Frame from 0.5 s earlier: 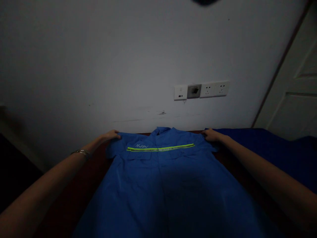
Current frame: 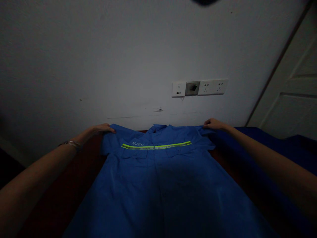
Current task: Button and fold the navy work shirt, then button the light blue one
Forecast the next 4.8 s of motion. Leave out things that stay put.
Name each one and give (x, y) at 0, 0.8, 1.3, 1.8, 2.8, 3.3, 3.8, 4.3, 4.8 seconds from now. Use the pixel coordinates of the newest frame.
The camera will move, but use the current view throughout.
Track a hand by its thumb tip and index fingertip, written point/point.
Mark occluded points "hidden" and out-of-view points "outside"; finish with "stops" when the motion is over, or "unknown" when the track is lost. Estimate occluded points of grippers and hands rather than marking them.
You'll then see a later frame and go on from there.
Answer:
left hand: (116, 133)/(115, 133) (105, 133)/(107, 134) (106, 133)/(107, 137) (107, 142)/(104, 148) (116, 136)/(114, 134) (151, 131)/(151, 132) unknown
right hand: (203, 127)/(205, 129) (207, 118)/(201, 117) (203, 115)/(201, 115) unknown

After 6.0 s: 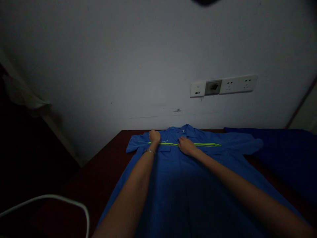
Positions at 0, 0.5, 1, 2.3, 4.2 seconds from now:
left hand: (157, 132)/(156, 131) (167, 148)/(164, 143) (139, 162)/(141, 155) (131, 206)/(140, 187) (128, 203)/(140, 195)
right hand: (178, 143)/(179, 139) (185, 151)/(187, 145) (186, 151)/(188, 145) (246, 194)/(243, 175) (204, 137)/(206, 132)

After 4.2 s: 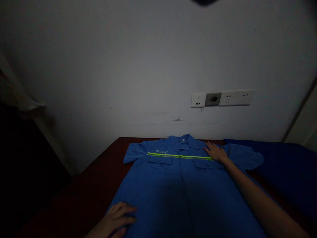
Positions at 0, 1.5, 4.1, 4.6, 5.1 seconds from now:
left hand: (126, 227)/(139, 217) (146, 141)/(141, 144) (129, 144)/(126, 146) unknown

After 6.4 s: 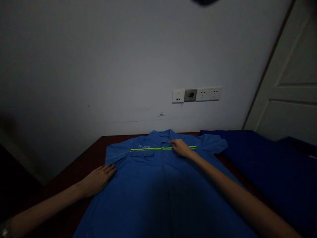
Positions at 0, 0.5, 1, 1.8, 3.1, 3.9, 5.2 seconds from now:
light blue work shirt with yellow stripe: (166, 180) (165, 183) (172, 177) (169, 169) (164, 169) stops
left hand: (109, 175)/(118, 170) (147, 159)/(149, 160) (205, 153)/(206, 153) (216, 147)/(220, 144) (210, 144)/(208, 136) (223, 153)/(218, 150) (221, 148)/(220, 148)
right hand: (173, 146)/(169, 144) (198, 157)/(194, 152) unknown

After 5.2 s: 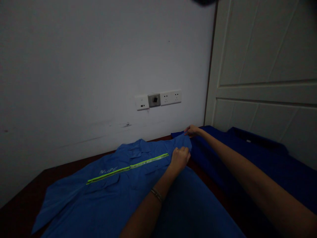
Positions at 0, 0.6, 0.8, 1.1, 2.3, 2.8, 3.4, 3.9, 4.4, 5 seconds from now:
light blue work shirt with yellow stripe: (135, 194) (136, 194) (135, 194) (136, 195) (134, 196) (135, 197) (137, 197) (141, 204) stops
left hand: (189, 153)/(188, 152) (166, 154)/(163, 154) (170, 152)/(165, 157) (170, 155)/(164, 159) (195, 153)/(193, 154) (165, 143)/(163, 140) (157, 148)/(155, 142) (128, 173)/(128, 163) (100, 182)/(106, 174) (106, 196)/(110, 180)
right hand: (183, 135)/(184, 133) (179, 136)/(178, 135) (175, 136)/(177, 135) (173, 133)/(175, 134) (183, 134)/(185, 134) (186, 135)/(185, 133) (186, 136)/(185, 136) (159, 159)/(160, 152) (163, 159)/(163, 152) (163, 158)/(163, 153)

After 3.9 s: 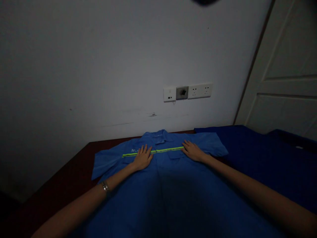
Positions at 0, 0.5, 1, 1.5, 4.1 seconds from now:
left hand: (153, 155)/(152, 147) (132, 157)/(135, 152) (138, 168)/(140, 157) (168, 233)/(172, 193) unknown
right hand: (182, 148)/(182, 143) (186, 149)/(185, 143) (186, 148)/(186, 144) (153, 153)/(152, 147) (157, 150)/(156, 147)

